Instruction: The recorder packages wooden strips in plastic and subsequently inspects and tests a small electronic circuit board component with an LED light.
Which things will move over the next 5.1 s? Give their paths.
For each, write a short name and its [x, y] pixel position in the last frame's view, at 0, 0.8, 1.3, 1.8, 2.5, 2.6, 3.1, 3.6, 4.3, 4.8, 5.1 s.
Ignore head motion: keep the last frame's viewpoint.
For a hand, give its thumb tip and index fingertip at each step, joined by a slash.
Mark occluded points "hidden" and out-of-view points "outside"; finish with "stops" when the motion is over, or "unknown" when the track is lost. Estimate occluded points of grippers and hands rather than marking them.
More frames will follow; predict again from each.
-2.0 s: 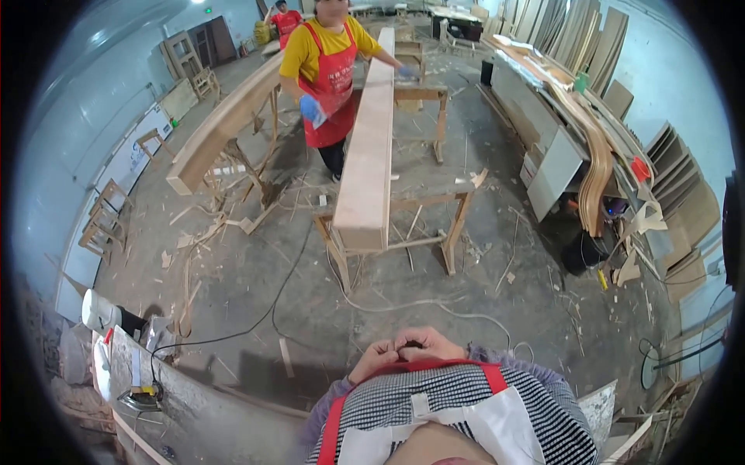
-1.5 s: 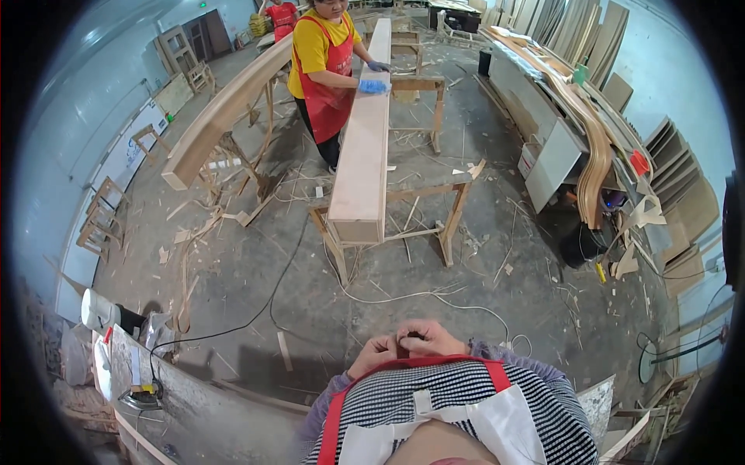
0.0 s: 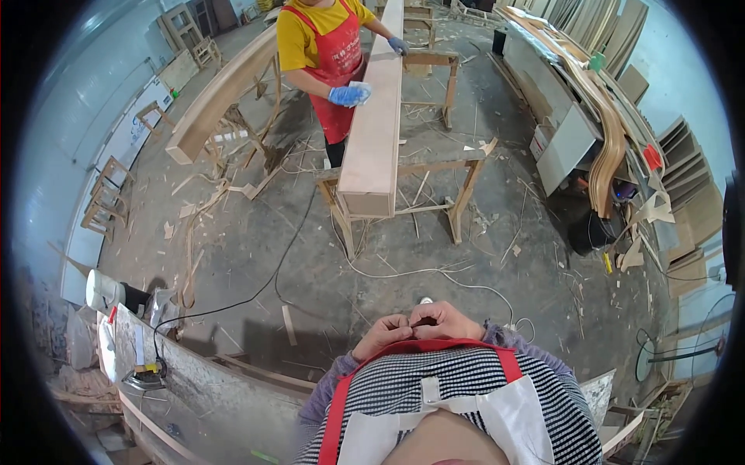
small dark metal blade: [421, 322] [415, 314] [407, 311] [436, 302] [473, 290] [497, 286] [531, 280] [559, 274] [566, 267] [544, 265] [532, 279]
left hand: [409, 328]/[403, 334] [403, 327]/[403, 332] [399, 309]/[401, 312] [402, 318]/[402, 317] [464, 289]/[466, 295] [493, 281]/[493, 287] [558, 275]/[556, 278] [550, 268]/[549, 277] [558, 276]/[556, 278] [544, 271]/[544, 278] [526, 273]/[526, 285]
right hand: [417, 332]/[411, 329] [414, 316]/[410, 316] [412, 308]/[409, 311] [408, 314]/[405, 308] [480, 288]/[475, 292] [505, 284]/[500, 287] [562, 275]/[561, 273] [566, 278]/[565, 277] [574, 267]/[571, 261] [550, 268]/[549, 264] [540, 279]/[535, 277]

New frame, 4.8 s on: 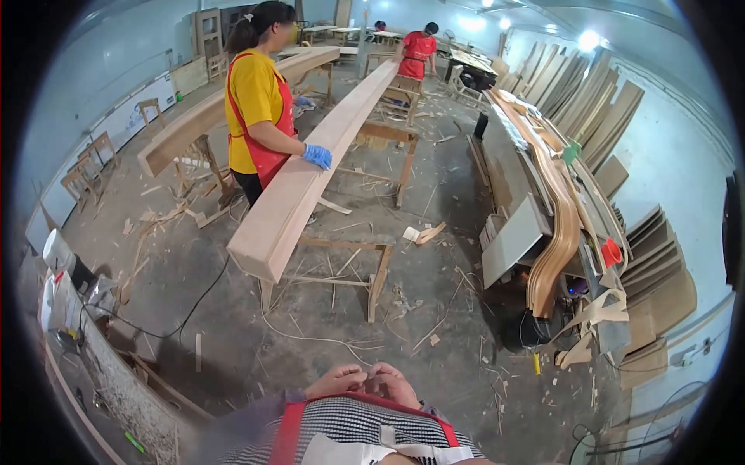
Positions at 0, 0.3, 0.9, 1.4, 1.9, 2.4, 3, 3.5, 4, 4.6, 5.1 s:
small dark metal blade: [368, 373] [343, 382] [304, 400] [289, 401] [297, 389] [357, 379] [457, 333] [485, 314] [503, 274] [494, 239] [497, 239]
left hand: [366, 379]/[367, 385] [340, 374]/[339, 386] [304, 407]/[292, 411] [291, 409]/[284, 415] [296, 388]/[301, 393] [353, 379]/[352, 376] [453, 336]/[449, 334] [482, 317]/[478, 319] [500, 277]/[498, 277] [494, 239]/[490, 240] [497, 237]/[495, 240]
right hand: [374, 377]/[372, 374] [349, 385]/[345, 381] [307, 405]/[302, 404] [291, 410]/[285, 409] [297, 397]/[295, 393] [356, 383]/[358, 379] [465, 339]/[462, 335] [490, 320]/[488, 317] [507, 275]/[506, 275] [501, 248]/[497, 241] [505, 248]/[501, 240]

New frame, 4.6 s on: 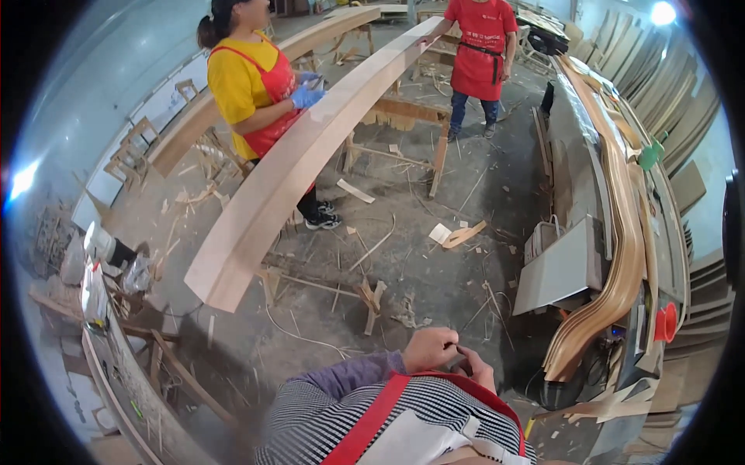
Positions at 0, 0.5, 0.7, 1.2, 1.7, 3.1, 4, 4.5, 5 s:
small dark metal blade: [458, 348] [468, 345] [482, 343] [454, 359] [443, 351] [449, 343] hidden hidden [445, 357]
left hand: [456, 349]/[452, 346] [467, 345]/[466, 344] [471, 352]/[472, 349] [446, 362]/[438, 365] [442, 365]/[425, 366] [447, 348]/[442, 358] [443, 360]/[426, 368] [439, 358]/[426, 365] [443, 356]/[435, 366]
right hand: [457, 370]/[461, 352] [472, 365]/[473, 350] [483, 350]/[484, 340] [458, 364]/[456, 360] [448, 360]/[442, 355] [454, 348]/[449, 344] [442, 359]/[438, 360] [443, 355]/[440, 352] [450, 361]/[445, 359]

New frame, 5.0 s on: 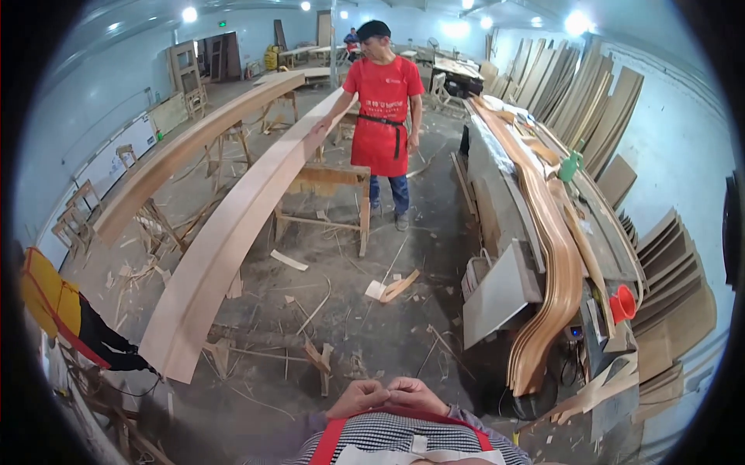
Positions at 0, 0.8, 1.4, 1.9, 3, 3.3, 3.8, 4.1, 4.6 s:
small dark metal blade: [388, 392] [388, 410] [455, 456] outside outside outside outside outside [243, 443]
left hand: [385, 391]/[381, 402] [389, 414]/[381, 421] outside outside outside outside outside outside [245, 446]/[252, 449]

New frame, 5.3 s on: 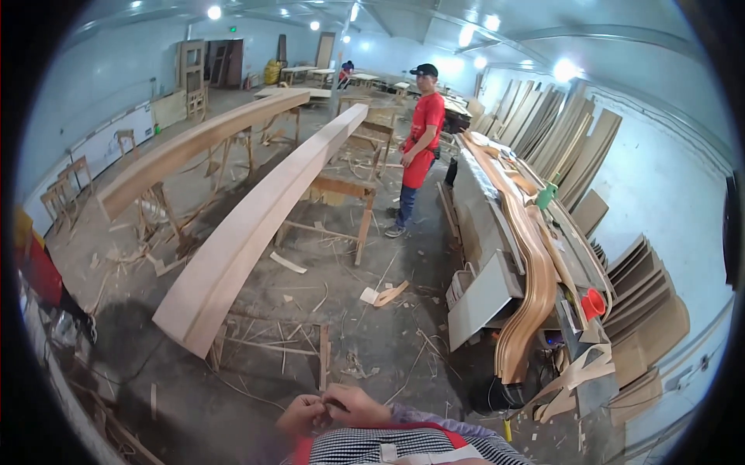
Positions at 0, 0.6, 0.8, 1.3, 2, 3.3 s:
small dark metal blade: [329, 402] [332, 408] [335, 410] [342, 415] hidden [621, 428]
left hand: [321, 408]/[319, 419] [331, 406]/[332, 415] [347, 402]/[348, 405] [341, 417]/[346, 421] [513, 443]/[511, 450] [621, 430]/[618, 432]
right hand: [331, 407]/[328, 402] [346, 408]/[340, 405] [355, 411]/[346, 410] [347, 417]/[345, 414] [526, 442]/[525, 438] [621, 428]/[622, 429]

